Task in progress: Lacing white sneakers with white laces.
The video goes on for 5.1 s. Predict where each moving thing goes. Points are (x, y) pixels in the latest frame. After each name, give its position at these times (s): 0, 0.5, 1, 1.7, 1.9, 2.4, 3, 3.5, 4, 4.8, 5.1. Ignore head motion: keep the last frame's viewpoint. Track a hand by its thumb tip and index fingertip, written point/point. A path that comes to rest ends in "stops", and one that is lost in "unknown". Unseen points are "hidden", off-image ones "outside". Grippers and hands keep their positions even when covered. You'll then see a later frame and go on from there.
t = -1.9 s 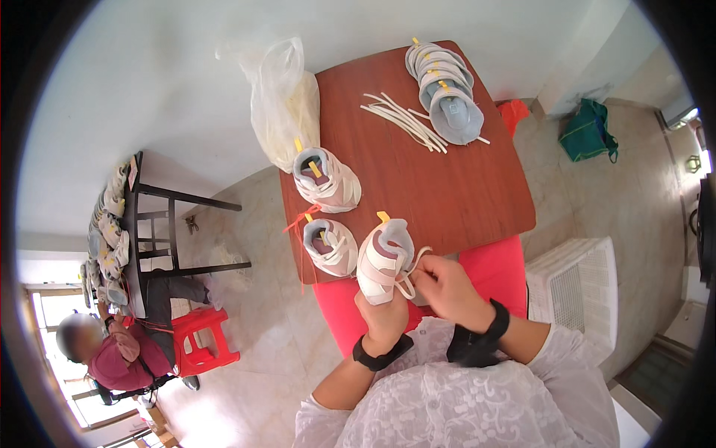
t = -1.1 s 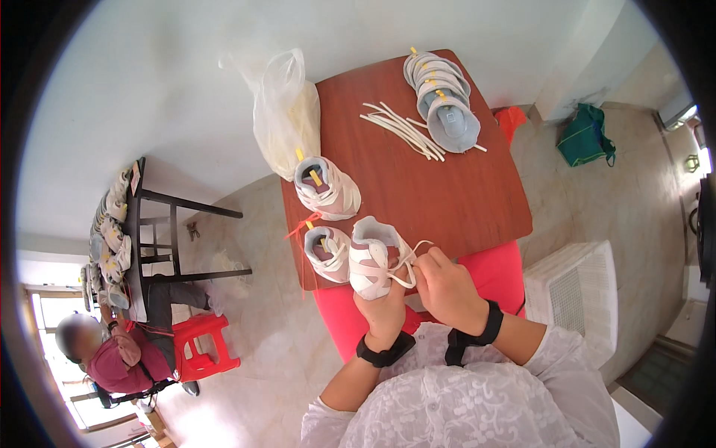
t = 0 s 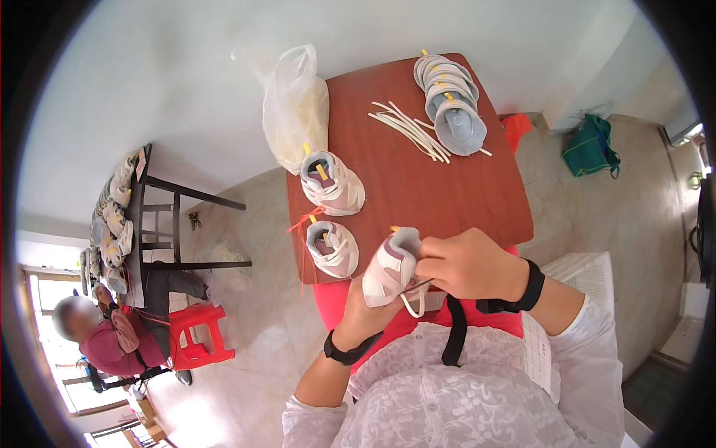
white and pink sneaker: (390, 268) (404, 275) (405, 280) (407, 281) (408, 283) (404, 286) (407, 280) (406, 290) (410, 286) (396, 282) (395, 281)
white shoelace: (413, 300) (416, 302) (419, 301) (421, 301) (423, 300) (418, 301) (420, 291) (418, 297) (420, 294) (406, 289) (404, 285)
green-handled lacing tool: (421, 283) (420, 267) (421, 267) (424, 269) (425, 272) (428, 275) (423, 265) (424, 271) (424, 271) (430, 282) (423, 282)
left hand: (409, 291)/(405, 270) (410, 289)/(407, 271) (409, 292)/(403, 269) (416, 295)/(409, 273) (421, 303)/(416, 278) (419, 308)/(414, 278) (427, 301)/(422, 275) (426, 315)/(420, 278) (432, 308)/(424, 281) (406, 298)/(409, 277) (407, 296)/(409, 277)
right hand: (435, 274)/(425, 272) (427, 275)/(430, 268) (419, 291)/(435, 275) (429, 290)/(440, 278) (426, 288)/(434, 274) (421, 291)/(422, 276) (423, 282)/(426, 280) (421, 283)/(422, 279) (426, 280)/(428, 276) (420, 295)/(421, 284) (414, 292)/(413, 282)

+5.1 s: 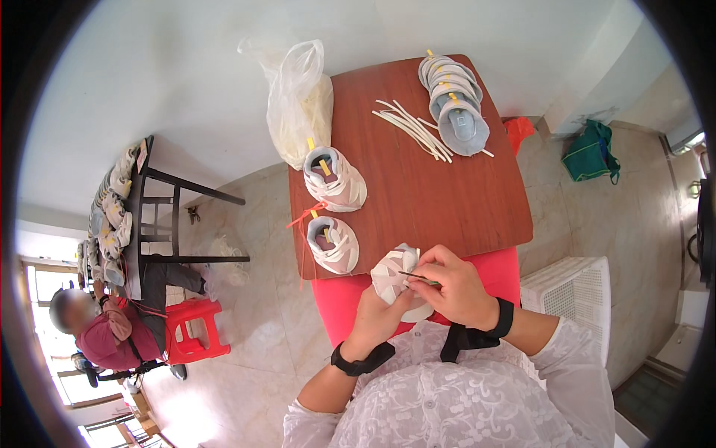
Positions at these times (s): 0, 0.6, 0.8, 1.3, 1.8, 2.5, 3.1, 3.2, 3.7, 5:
white shoelace: (405, 282) (409, 283) (408, 285) (412, 287) (413, 269) (420, 268) (403, 278) (403, 278) (404, 289) (406, 295)
green-handled lacing tool: (424, 279) (423, 278) (418, 286) (428, 286) (448, 263) (465, 258) (418, 286) (417, 289) (449, 263) hidden
left hand: (407, 293)/(410, 274) (410, 295)/(409, 277) (411, 291)/(401, 268) (416, 297)/(409, 272) (397, 284)/(388, 262) (392, 288)/(390, 265) (401, 292)/(406, 276) (401, 292)/(404, 273) (391, 299)/(384, 270) (399, 296)/(394, 270)
right hand: (415, 289)/(414, 279) (417, 292)/(419, 291) (421, 294)/(420, 288) (426, 300)/(427, 291) (429, 272)/(429, 262) (441, 258)/(444, 251) (407, 295)/(414, 288) (407, 299)/(414, 291) (426, 272)/(424, 246) (419, 272)/(417, 260)

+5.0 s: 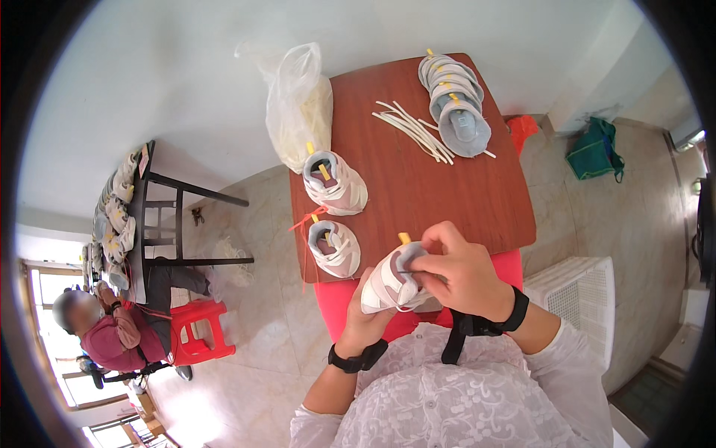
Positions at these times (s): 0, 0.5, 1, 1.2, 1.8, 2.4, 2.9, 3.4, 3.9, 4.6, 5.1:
white shoelace: (407, 299) (415, 291) (413, 288) (413, 289) (403, 285) (413, 289) (409, 290) (408, 287) (409, 284) (410, 275) (414, 291)
green-handled lacing tool: hidden hidden hidden hidden (422, 282) (443, 260) (431, 280) (435, 271) (429, 272) (462, 275) (459, 265)
left hand: (400, 300)/(395, 275) (413, 299)/(410, 277) (422, 299)/(416, 281) (422, 303)/(414, 277) (409, 296)/(405, 277) (399, 295)/(398, 277) (395, 293)/(388, 270) (400, 295)/(395, 272) (396, 297)/(398, 281) (378, 287)/(383, 269) (395, 298)/(399, 265)
right hand: (419, 278)/(418, 266) (418, 294)/(416, 278) (418, 275)/(419, 264) (417, 272)/(419, 263) (405, 290)/(417, 283) (416, 272)/(415, 269) (424, 283)/(420, 274) (422, 292)/(423, 284) (420, 286)/(418, 278) (435, 276)/(429, 270) (428, 279)/(439, 278)

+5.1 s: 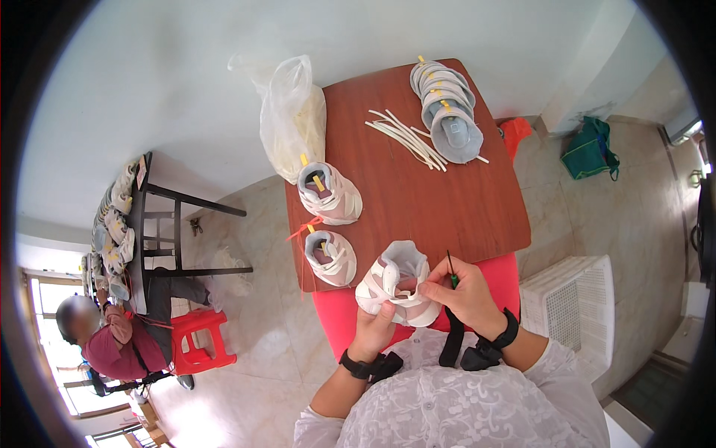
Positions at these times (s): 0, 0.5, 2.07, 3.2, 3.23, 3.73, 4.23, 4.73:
white and pink sneaker: (397, 284) (403, 287) (418, 298) (406, 311) stops
white shoelace: (408, 299) (410, 301) (407, 293) (398, 301) (398, 301) (398, 300) stops
green-handled lacing tool: (452, 272) (448, 274) (435, 261) (418, 306) (418, 306) (413, 302) (411, 306) (405, 306)
left hand: (391, 306)/(394, 273) (402, 307)/(397, 274) (411, 307)/(410, 298) (403, 314)/(405, 305) (404, 314)/(405, 306) (408, 318)/(407, 307) (397, 315)/(398, 307) (399, 314)/(399, 306)
right hand: (422, 287)/(433, 285) (418, 294)/(422, 265) (426, 285)/(426, 271) (419, 311)/(414, 300) (419, 312)/(414, 300) (411, 310)/(414, 299) (425, 312)/(426, 302) (426, 317)/(425, 310)

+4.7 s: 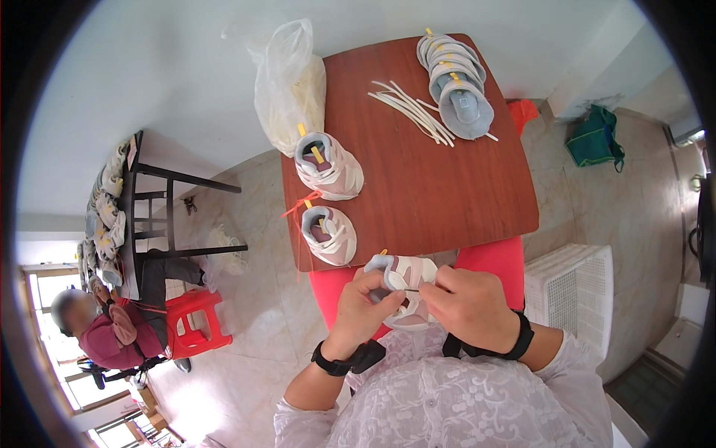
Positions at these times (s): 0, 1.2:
green-handled lacing tool: (411, 290) (438, 276)
right hand: (432, 302)/(432, 295) (427, 285)/(423, 264)

